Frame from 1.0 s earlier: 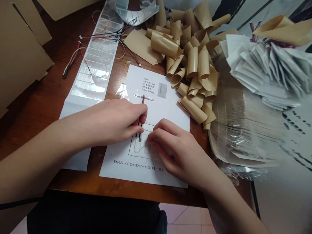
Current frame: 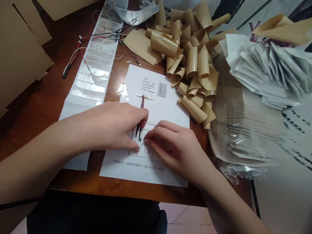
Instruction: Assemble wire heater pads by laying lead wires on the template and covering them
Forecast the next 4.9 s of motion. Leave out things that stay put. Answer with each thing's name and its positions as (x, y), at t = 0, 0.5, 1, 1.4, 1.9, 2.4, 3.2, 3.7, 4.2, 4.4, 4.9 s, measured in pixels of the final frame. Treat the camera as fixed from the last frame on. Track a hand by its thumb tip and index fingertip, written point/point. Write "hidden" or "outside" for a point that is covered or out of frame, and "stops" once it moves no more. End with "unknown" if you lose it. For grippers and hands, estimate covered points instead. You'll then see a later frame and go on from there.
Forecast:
left hand: (136, 143)/(137, 129) (135, 143)/(142, 117) (141, 120)/(139, 97) (140, 121)/(143, 110) (144, 109)/(147, 104) (138, 146)/(158, 116) (137, 144)/(159, 110) (137, 144)/(160, 112) (139, 139)/(161, 110) stops
right hand: (150, 139)/(147, 143) (151, 138)/(147, 143) (151, 138)/(147, 143) (151, 139)/(148, 144) (150, 139)/(148, 143) (151, 137)/(147, 140) (149, 135)/(147, 137) (148, 134)/(145, 137) (148, 134)/(145, 137) (149, 134)/(146, 138) (154, 136)/(153, 144)

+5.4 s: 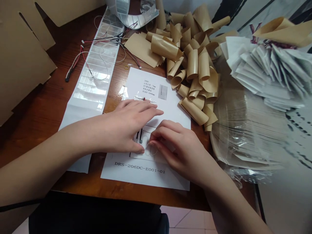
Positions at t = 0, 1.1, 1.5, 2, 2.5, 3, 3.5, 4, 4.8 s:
heater wire with red and black leads: (141, 135) (141, 136) (141, 136) (141, 138) (141, 137) (141, 135) (141, 135) (141, 131) (141, 129)
left hand: (142, 146)/(162, 115) (140, 145)/(162, 117) (139, 147)/(160, 118) (136, 147)/(158, 121) (136, 145)/(159, 118) (138, 148)/(159, 120) (137, 147)/(159, 123) (146, 135)/(163, 116) (146, 130)/(162, 115)
right hand: (155, 139)/(154, 145) (151, 139)/(149, 142) (150, 138)/(148, 141) (148, 138)/(146, 140) (147, 136)/(145, 139) (154, 136)/(151, 136) (153, 140)/(150, 143) (152, 138)/(148, 141) (153, 139)/(152, 140)

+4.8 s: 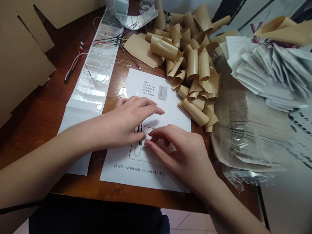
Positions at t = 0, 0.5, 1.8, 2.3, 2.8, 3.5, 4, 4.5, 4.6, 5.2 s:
left hand: (146, 131)/(162, 116) (147, 135)/(159, 124) (146, 133)/(156, 126) (147, 134)/(156, 127) (146, 133)/(156, 127) (146, 134)/(156, 126) (145, 134)/(155, 126) (148, 136)/(155, 129) (148, 136)/(155, 129) (149, 132)/(156, 124)
right hand: (152, 140)/(152, 142) (155, 148)/(158, 154) (158, 154)/(150, 160) (157, 156)/(148, 163) (156, 155)/(148, 163) (156, 158)/(148, 165) (155, 164)/(156, 178) (158, 167)/(157, 178) (157, 166)/(158, 179) (153, 166)/(148, 169)

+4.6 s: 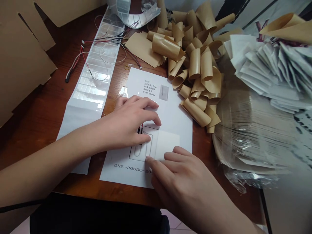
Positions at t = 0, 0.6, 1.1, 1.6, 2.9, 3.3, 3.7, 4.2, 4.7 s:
left hand: (148, 136)/(156, 129) (150, 132)/(157, 124) (147, 121)/(158, 118) (144, 92)/(148, 93) (144, 121)/(147, 109) (144, 121)/(146, 109) (143, 122)/(145, 110) (144, 123)/(144, 110) (144, 120)/(146, 109)
right hand: (158, 166)/(159, 179) (154, 166)/(149, 169) (152, 151)/(143, 150) (148, 153)/(141, 150) (155, 138)/(143, 135) (151, 140)/(141, 140) (153, 139)/(143, 138) stops

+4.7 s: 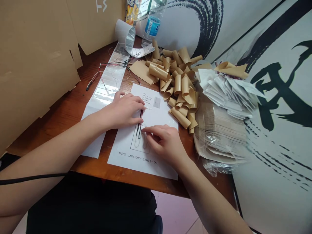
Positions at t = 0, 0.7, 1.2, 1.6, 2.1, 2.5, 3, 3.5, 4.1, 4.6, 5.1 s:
heater wire with red and black leads: (139, 129) (139, 124) (143, 122) (139, 122) stops
long backing strip of foil stickers: (109, 85) (109, 85) (109, 85) (111, 86) (115, 87) (117, 86) (115, 83) (115, 85) (116, 87) stops
left hand: (143, 120)/(145, 113) (140, 110)/(148, 102) (111, 89)/(100, 73) (109, 118)/(91, 89) (119, 118)/(116, 94) (121, 116)/(117, 97) (118, 115)/(116, 96) (118, 116)/(118, 99) (116, 120)/(120, 104) (81, 128)/(85, 128) unknown
right hand: (149, 133)/(143, 134) (141, 135)/(137, 128) (144, 133)/(140, 128) (138, 130)/(132, 124) (122, 116)/(121, 116) (126, 114)/(124, 118) (121, 117)/(120, 119) (125, 115)/(125, 120) (129, 115)/(128, 119) (133, 113)/(131, 118) (133, 115)/(129, 118)

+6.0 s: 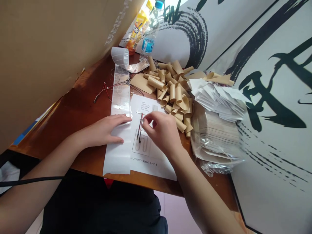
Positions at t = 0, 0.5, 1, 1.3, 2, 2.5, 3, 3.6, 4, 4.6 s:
small foil sticker: (143, 120) (138, 136) (139, 138) stops
left hand: (127, 139)/(133, 121) (136, 137)/(137, 136) (135, 135)/(135, 137) (137, 135)/(136, 137) (136, 135)/(135, 138) (134, 134)/(135, 135) (135, 136)/(134, 138) (135, 135)/(135, 137) (134, 135)/(136, 138) (132, 135)/(136, 138)
right hand: (146, 121)/(143, 125) (143, 137)/(142, 144) (142, 139)/(139, 139) (143, 139)/(140, 140) (142, 140)/(138, 142) (141, 139)/(140, 145) (141, 139)/(141, 149) (141, 139)/(142, 149) (140, 140)/(140, 148) (139, 140)/(139, 147)

